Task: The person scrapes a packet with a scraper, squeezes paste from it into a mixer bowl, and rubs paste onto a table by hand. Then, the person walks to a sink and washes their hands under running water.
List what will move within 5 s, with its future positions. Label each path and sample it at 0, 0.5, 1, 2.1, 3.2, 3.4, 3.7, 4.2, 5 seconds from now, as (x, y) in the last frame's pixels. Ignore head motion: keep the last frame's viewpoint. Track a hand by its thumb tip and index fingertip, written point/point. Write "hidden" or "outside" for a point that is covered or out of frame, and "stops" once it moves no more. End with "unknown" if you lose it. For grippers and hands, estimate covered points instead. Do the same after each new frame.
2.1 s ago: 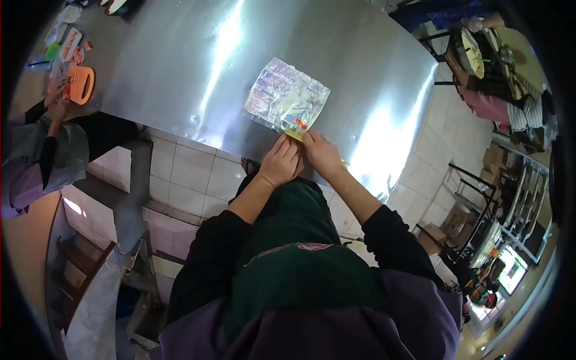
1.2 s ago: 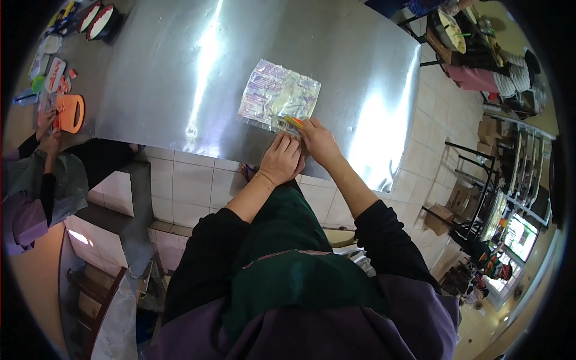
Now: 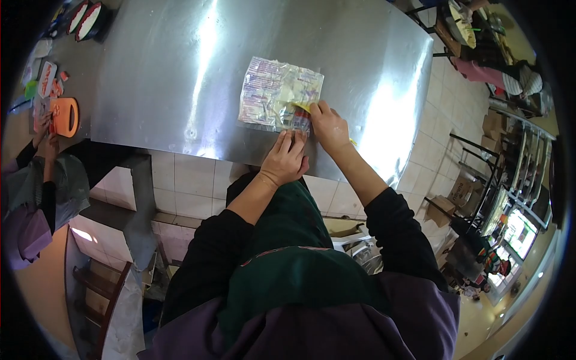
purple plastic packet: (281, 94) (279, 93) (279, 91) (277, 91) (276, 88) (276, 86) (279, 85) (278, 83) (291, 87)
yellow plastic scraper: (311, 111) (297, 128) (289, 120) (294, 103) (295, 120) (286, 120) (287, 103) (264, 116) (258, 96)
left hand: (306, 157)/(304, 134) (305, 157)/(301, 138) (304, 159)/(300, 142) (286, 150)/(283, 127) (282, 149)/(278, 126) (282, 147)/(278, 125) (282, 145)/(279, 123) (251, 142)/(252, 117) (246, 136)/(249, 122)
right hand: (315, 119)/(315, 112) (301, 132)/(299, 125) (296, 127)/(296, 120) (300, 112)/(300, 107) (291, 123)/(294, 116) (289, 122)/(289, 115) (291, 108)/(291, 103) (263, 119)/(266, 112) (256, 99)/(264, 97)

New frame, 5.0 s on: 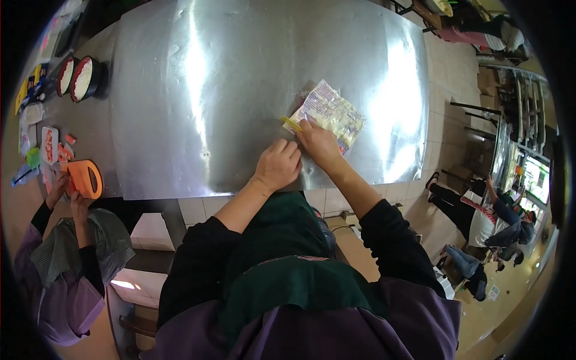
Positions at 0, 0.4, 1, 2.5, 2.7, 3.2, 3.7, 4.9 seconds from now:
yellow plastic scraper: (300, 129) (310, 131) (332, 146) (309, 144) (303, 142) (333, 149) (331, 150) (307, 120)
left hand: (298, 168)/(297, 155) (288, 143)/(293, 122) (299, 141)/(294, 113) (295, 155)/(297, 150) (297, 154)/(297, 150) (302, 157)/(304, 150) (308, 155)/(306, 156) (305, 156)/(303, 155)
right hand: (298, 132)/(305, 129) (309, 134)/(315, 130) (327, 145)/(333, 143) (309, 146)/(307, 140) (307, 145)/(308, 139) (332, 145)/(337, 136) (321, 151)/(322, 146) (308, 129)/(310, 123)

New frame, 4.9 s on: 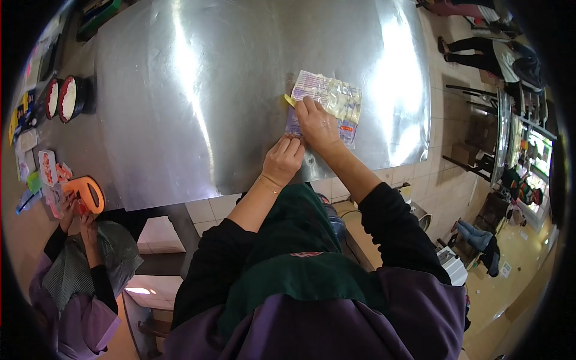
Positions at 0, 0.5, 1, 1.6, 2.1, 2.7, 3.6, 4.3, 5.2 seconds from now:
yellow plastic scraper: (299, 107) (316, 123) (314, 116) (317, 115) (315, 112) (317, 96) (305, 87) (324, 109) (343, 134)
left hand: (301, 145)/(299, 145) (299, 147)/(300, 142) (299, 146)/(300, 142) (315, 143)/(318, 136) (313, 136)/(315, 133) (311, 138)/(313, 135) (311, 135)/(313, 132) (311, 137)/(313, 137) (336, 142)/(339, 139)
right hand: (301, 117)/(302, 110) (319, 129)/(319, 124) (320, 125)/(320, 119) (321, 124)/(323, 118) (318, 121)/(321, 115) (319, 106)/(320, 99) (310, 96)/(311, 91) (328, 117)/(329, 113) (345, 138)/(346, 133)

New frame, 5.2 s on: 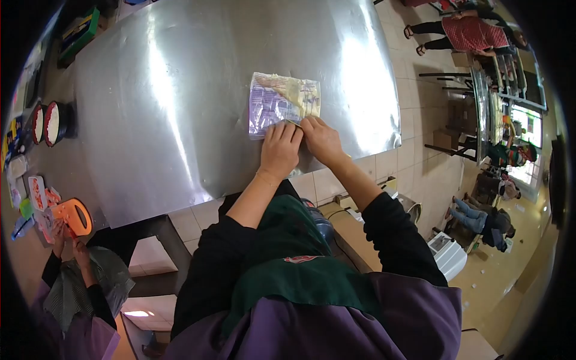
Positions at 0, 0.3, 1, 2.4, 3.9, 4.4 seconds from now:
yellow plastic scraper: (304, 129) (301, 119) (298, 105) (315, 102) (294, 103) (289, 98)
left hand: (296, 137)/(299, 133) (294, 138)/(297, 136) (294, 138)/(297, 138) (317, 133)/(317, 133) stops
right hand: (306, 132)/(306, 128) (306, 122)/(307, 117) (303, 108)/(304, 104) (320, 103)/(320, 98) (299, 102)/(301, 97) (295, 99)/(296, 93)

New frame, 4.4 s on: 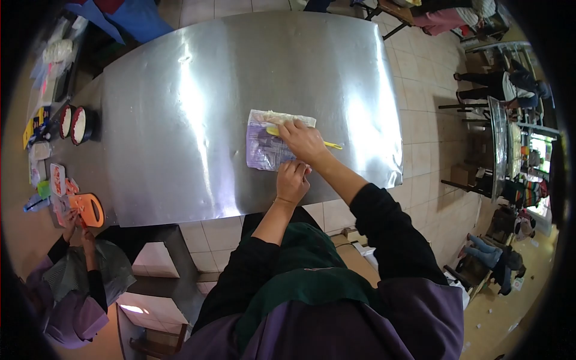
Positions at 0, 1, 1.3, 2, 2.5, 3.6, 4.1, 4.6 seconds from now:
purple plastic packet: (279, 140) (300, 143) (320, 176) (331, 317) outside outside outside outside
yellow plastic scraper: (286, 134) (342, 161) stops
left hand: (306, 169)/(306, 168) (286, 146)/(284, 143) (313, 178)/(314, 174) (319, 308)/(336, 303) (293, 356)/(299, 359) outside outside outside
right hand: (287, 137)/(287, 131) (309, 165)/(323, 159) (327, 185)/(322, 178) (330, 340)/(339, 326) outside outside outside outside

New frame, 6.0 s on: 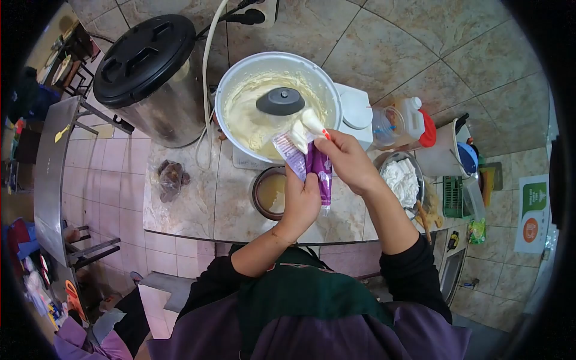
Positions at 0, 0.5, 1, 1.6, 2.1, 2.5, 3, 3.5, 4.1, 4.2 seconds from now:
left hand: (309, 173)/(307, 150) (314, 177)/(313, 157) (314, 181)/(320, 166) (300, 167)/(300, 151) (302, 169)/(307, 153) (293, 161)/(313, 168) (301, 168)/(314, 183) (299, 169)/(312, 175) (304, 171)/(313, 177) (306, 166)/(314, 173)
right hand: (319, 138)/(311, 142) (312, 132)/(313, 142) (311, 131)/(314, 144) (306, 136)/(301, 143) (305, 132)/(301, 137) (297, 160)/(294, 160) (294, 158)/(291, 157) (289, 148)/(288, 150) (287, 138)/(290, 143) (288, 134)/(290, 141)

